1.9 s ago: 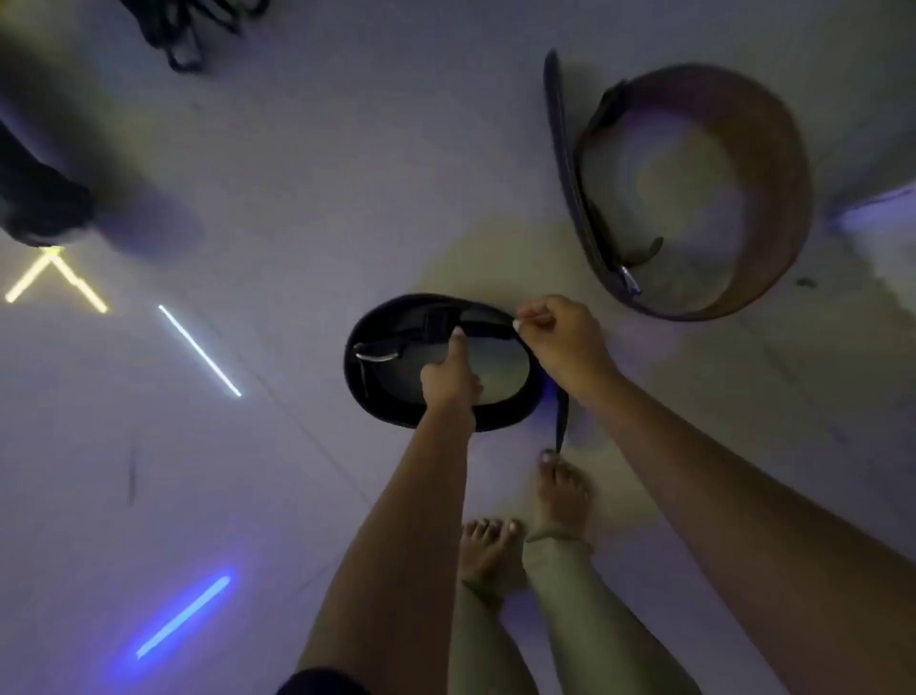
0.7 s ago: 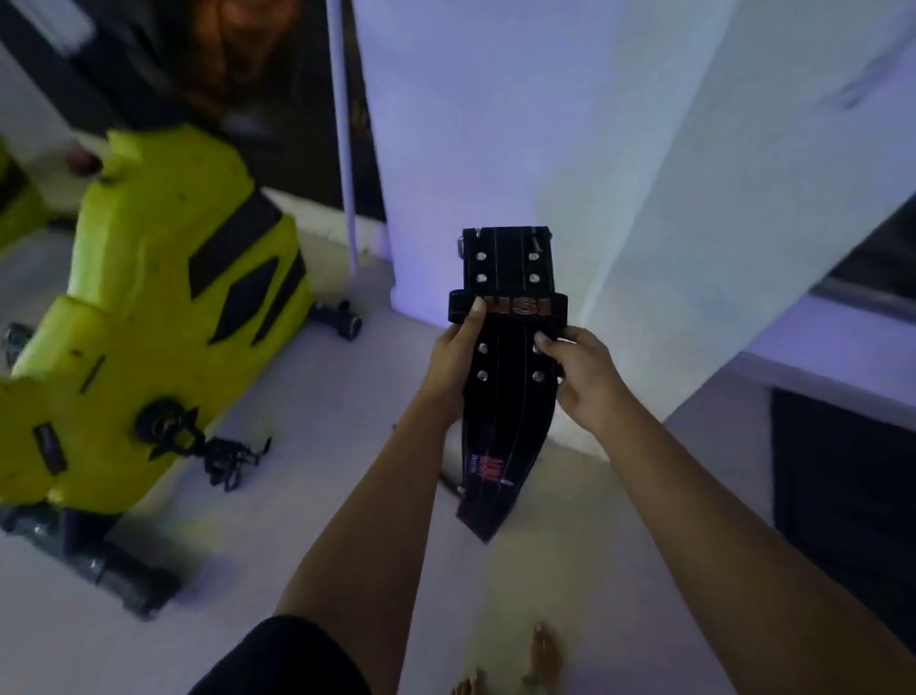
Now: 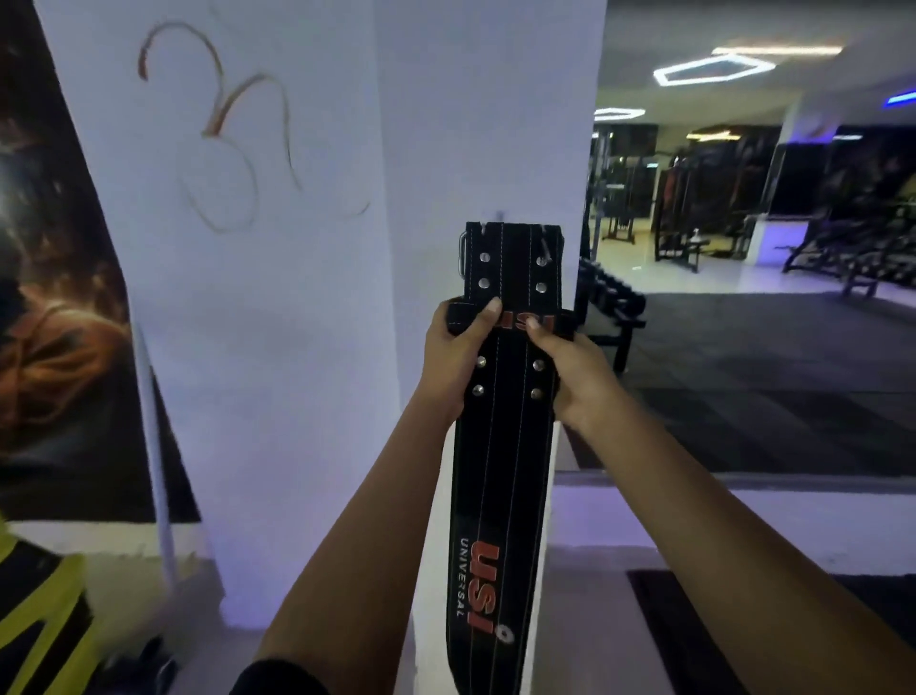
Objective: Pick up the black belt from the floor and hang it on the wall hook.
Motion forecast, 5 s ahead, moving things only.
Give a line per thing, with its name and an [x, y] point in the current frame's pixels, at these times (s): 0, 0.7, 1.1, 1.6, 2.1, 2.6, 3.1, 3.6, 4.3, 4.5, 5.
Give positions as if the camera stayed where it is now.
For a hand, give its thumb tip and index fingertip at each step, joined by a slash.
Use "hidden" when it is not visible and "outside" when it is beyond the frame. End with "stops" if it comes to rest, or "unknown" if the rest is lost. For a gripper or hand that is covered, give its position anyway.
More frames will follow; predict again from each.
black USI weightlifting belt: [501, 480] [515, 310] [526, 289] [531, 303] [530, 303] [528, 292] [537, 256] [530, 283] [516, 306] [510, 315] [481, 300]
left hand: [500, 303]/[489, 304] [523, 164]/[522, 163] [532, 208]/[534, 208] [538, 318]/[544, 310] [524, 271]/[536, 289] [536, 82]/[548, 79] [521, 19]/[535, 16] [517, 66]/[530, 64] [513, 114]/[527, 101] [491, 2]/[521, 35] [461, 71]/[481, 16]
right hand: [519, 319]/[516, 325] [554, 134]/[557, 134] [553, 82]/[559, 77] [562, 89]/[575, 82] [573, 91]/[586, 74] [544, 275]/[556, 263] [544, 301]/[541, 302] [555, 157]/[555, 208] [558, 28]/[557, 55] [544, 79]/[546, 74] outside

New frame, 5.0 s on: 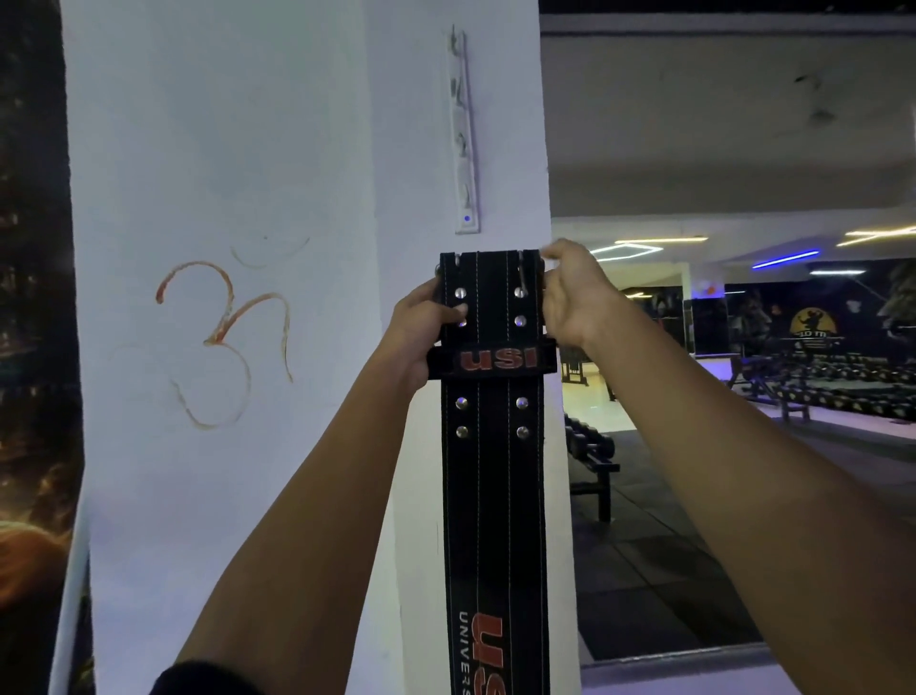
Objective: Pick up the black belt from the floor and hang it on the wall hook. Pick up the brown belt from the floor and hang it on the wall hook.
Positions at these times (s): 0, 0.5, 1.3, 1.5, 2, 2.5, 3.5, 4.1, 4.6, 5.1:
black USI weightlifting belt: [495, 502] [468, 444] [487, 356] [487, 361] [474, 407] [501, 439] stops
left hand: [464, 317]/[476, 282] [433, 251]/[451, 253] [440, 211]/[455, 216] [446, 216]/[453, 229] [462, 307]/[436, 289] [418, 579]/[408, 563] outside outside outside outside
right hand: [535, 255]/[501, 267] [513, 244]/[497, 255] [507, 209]/[493, 218] [505, 218]/[496, 229] [515, 307]/[516, 318] [477, 556]/[470, 558] outside outside outside outside

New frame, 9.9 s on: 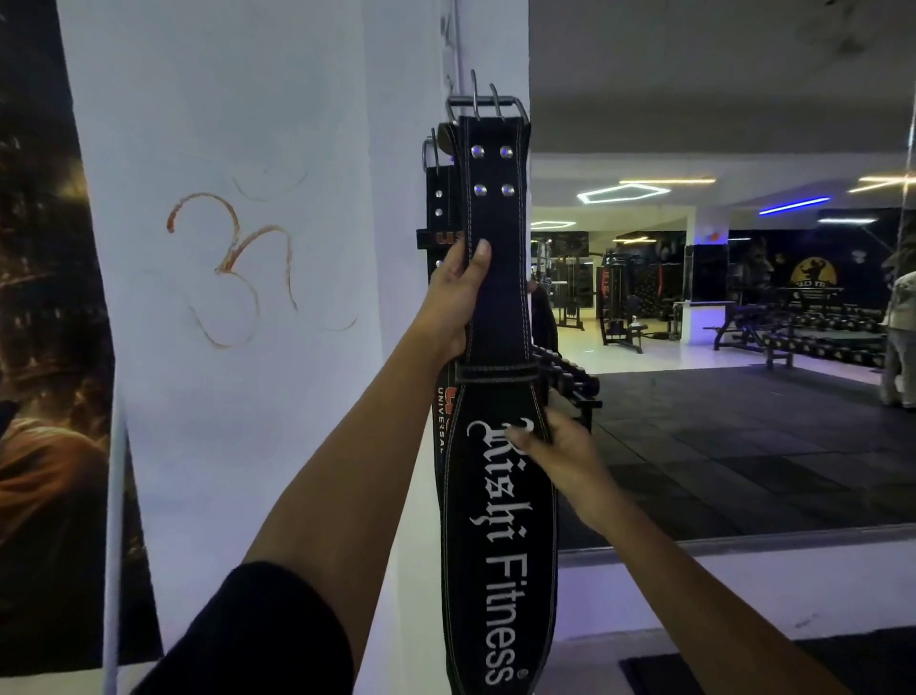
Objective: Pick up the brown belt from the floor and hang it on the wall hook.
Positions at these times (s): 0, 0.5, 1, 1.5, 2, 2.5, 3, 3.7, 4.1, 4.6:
brown and black Rishi Fitness belt: [497, 430] [498, 408] [503, 425] [504, 432] [496, 435] [501, 457] [486, 438] [459, 319] [462, 270] [461, 269]
left hand: [486, 245]/[499, 237] [471, 218]/[486, 213] [479, 230]/[493, 225] [493, 258]/[496, 252] [501, 284]/[509, 274] [474, 195]/[475, 188] [454, 194]/[463, 187] [439, 109]/[444, 112] [434, 84]/[425, 67] [436, 91]/[447, 82]
right hand: [505, 435]/[505, 422] [519, 463]/[518, 449] [522, 410]/[523, 438] [510, 295]/[520, 284] [511, 208]/[510, 208] [504, 212]/[524, 180] [499, 172]/[491, 180] [472, 107]/[473, 109] [467, 74]/[470, 62] [466, 87]/[455, 76]

